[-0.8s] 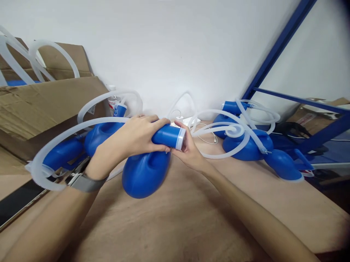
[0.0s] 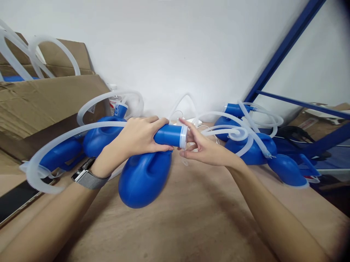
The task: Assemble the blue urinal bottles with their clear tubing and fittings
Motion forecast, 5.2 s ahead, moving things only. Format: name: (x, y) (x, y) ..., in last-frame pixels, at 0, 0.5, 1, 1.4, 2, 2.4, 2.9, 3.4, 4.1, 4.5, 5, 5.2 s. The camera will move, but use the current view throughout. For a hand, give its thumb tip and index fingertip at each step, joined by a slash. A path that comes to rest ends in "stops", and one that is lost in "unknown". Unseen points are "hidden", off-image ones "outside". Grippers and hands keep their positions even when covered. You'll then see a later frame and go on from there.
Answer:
blue funnel receiver with handle: (167, 135) (165, 138) (162, 137) (162, 136) (155, 135) (160, 134) (162, 135) (171, 132) (177, 129) (179, 131) (187, 126) (187, 126)
translucent cap with strap: (185, 138) (187, 140) (184, 157) (195, 166) stops
white plastic ring: (182, 137) (182, 140) (178, 141) (180, 139) (192, 134) (179, 154) (178, 162) (172, 162) stops
clear corrugated tube: (32, 172) (30, 172) (34, 170) (33, 172) (28, 166) (30, 172) (21, 178) (9, 188) (20, 185) (22, 184) (25, 178) (20, 189)
left hand: (173, 147)/(165, 125) (170, 150)/(166, 127) (167, 151)/(165, 126) (168, 150)/(163, 127) (164, 148)/(162, 126) (166, 147)/(161, 124) (161, 151)/(159, 121) (164, 146)/(167, 110) (154, 118)/(152, 123) (151, 121)/(151, 125) (151, 125)/(157, 113) (159, 125)/(158, 121)
right hand: (178, 153)/(175, 118) (172, 149)/(169, 128) (179, 167)/(174, 154) (173, 154)/(180, 150) (181, 144)/(187, 151) (172, 161)/(178, 163) (177, 165)/(180, 161) (169, 141)/(170, 121) (177, 139)/(176, 119) (178, 139)/(177, 123) (185, 133)/(185, 117) (184, 134)/(185, 117)

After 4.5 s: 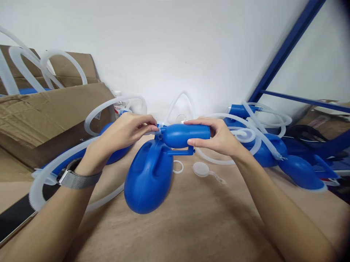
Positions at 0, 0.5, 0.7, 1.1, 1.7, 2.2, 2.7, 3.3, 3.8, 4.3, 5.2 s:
blue funnel receiver with handle: (185, 135) (193, 130) (194, 129) (189, 131) (192, 129) (202, 125) (199, 143) (204, 138) (196, 146) (194, 145) (190, 138)
clear corrugated tube: (36, 193) (39, 187) (35, 198) (52, 185) (51, 187) (40, 192) (41, 197) (38, 202) (37, 197) (36, 194) (42, 194)
left hand: (156, 126)/(156, 130) (157, 130)/(162, 118) (164, 129)/(163, 125) (166, 136)/(155, 136) (172, 135)/(158, 138) (162, 128)/(161, 131) (178, 142)/(179, 142) (175, 137)/(175, 136) (179, 145)/(167, 142) (184, 151)/(173, 138) (177, 141)/(157, 143)
right hand: (184, 143)/(181, 127) (191, 137)/(190, 121) (190, 138)/(190, 121) (190, 145)/(188, 124) (195, 140)/(189, 130) (202, 135)/(202, 116) (178, 147)/(176, 133) (182, 139)/(183, 136) (177, 150)/(177, 134) (177, 150)/(180, 135) (178, 144)/(177, 127)

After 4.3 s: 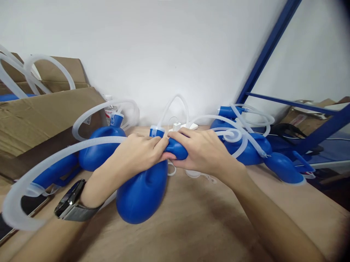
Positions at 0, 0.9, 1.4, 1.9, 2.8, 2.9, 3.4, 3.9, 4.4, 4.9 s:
blue urinal bottle: (141, 190) (141, 190) (141, 190) (141, 190) (147, 195) (145, 193) (146, 208) (134, 203) (128, 193) (126, 190)
blue funnel receiver with handle: (179, 148) (177, 140) hidden hidden (182, 156) stops
white plastic ring: hidden hidden (160, 129) (160, 129) hidden hidden hidden hidden (168, 149) (169, 153)
clear corrugated tube: (12, 207) (20, 207) (7, 213) (11, 212) (2, 208) (5, 204) (9, 195) (2, 206) (17, 179) (17, 179)
left hand: (173, 154)/(163, 141) (167, 144)/(149, 146) (154, 131)/(148, 138) (157, 134)/(152, 139) (166, 136)/(159, 148) (165, 136)/(160, 147) (161, 128)/(164, 136) (169, 167)/(160, 133) (161, 183)/(163, 155) (156, 184)/(162, 154)
right hand: (166, 153)/(170, 138) (168, 147)/(167, 130) unknown

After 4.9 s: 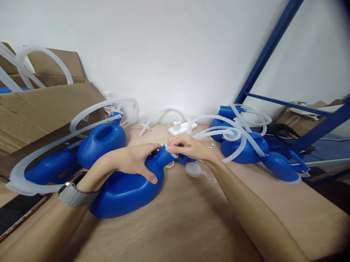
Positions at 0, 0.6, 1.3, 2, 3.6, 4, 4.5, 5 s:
blue urinal bottle: (129, 188) (127, 188) (128, 187) (122, 181) (129, 183) (130, 182) (129, 182) (136, 183)
blue funnel receiver with handle: (185, 157) (185, 157) (185, 157) (185, 157) (187, 150) (185, 153) (189, 156) (189, 156)
white plastic ring: (170, 164) (170, 164) (170, 164) (170, 164) (170, 164) (170, 164) (174, 161) (179, 158)
white plastic ring: (171, 151) (170, 150) (173, 162) (177, 174) (182, 176) stops
left hand: (158, 182)/(163, 152) (158, 182)/(164, 152) (156, 184)/(165, 153) (148, 181)/(160, 151) (138, 167)/(131, 162) (145, 166)/(144, 158) (138, 170)/(148, 153) (154, 175)/(160, 156)
right hand: (163, 150)/(180, 156) (162, 142)/(175, 155) (173, 153)/(181, 163) (163, 168)/(165, 162) (187, 156)/(186, 143) (188, 157)/(185, 144) (170, 174)/(169, 170) (178, 154)/(168, 152)

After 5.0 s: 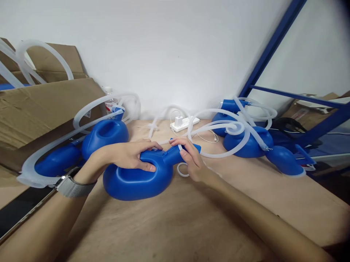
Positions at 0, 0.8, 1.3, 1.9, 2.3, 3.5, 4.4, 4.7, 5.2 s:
blue urinal bottle: (139, 176) (140, 176) (139, 172) (133, 166) (132, 165) (137, 167) stops
blue funnel receiver with handle: (191, 148) (191, 148) (191, 148) (191, 148) (191, 148) (186, 150) (192, 133) (171, 138) (168, 136)
white plastic ring: (181, 151) (183, 152) (180, 147) (171, 140) (171, 139) (166, 124) stops
white plastic ring: (183, 170) (183, 170) (183, 170) (182, 168) (178, 141) (168, 150) (166, 143) (165, 133) (159, 142)
left hand: (157, 168)/(162, 150) (158, 168)/(166, 153) (155, 164)/(163, 148) (150, 156)/(153, 143) (149, 156)/(155, 145) (176, 161)/(181, 141) (177, 153)/(175, 135) (174, 144)/(172, 117) unknown
right hand: (180, 148)/(170, 146) (170, 157)/(168, 147) (176, 181)/(178, 136) (180, 172)/(171, 165) (177, 137)/(175, 130) (172, 140)/(174, 132) (185, 137)/(202, 117) (167, 147)/(180, 113) (168, 157)/(182, 120)

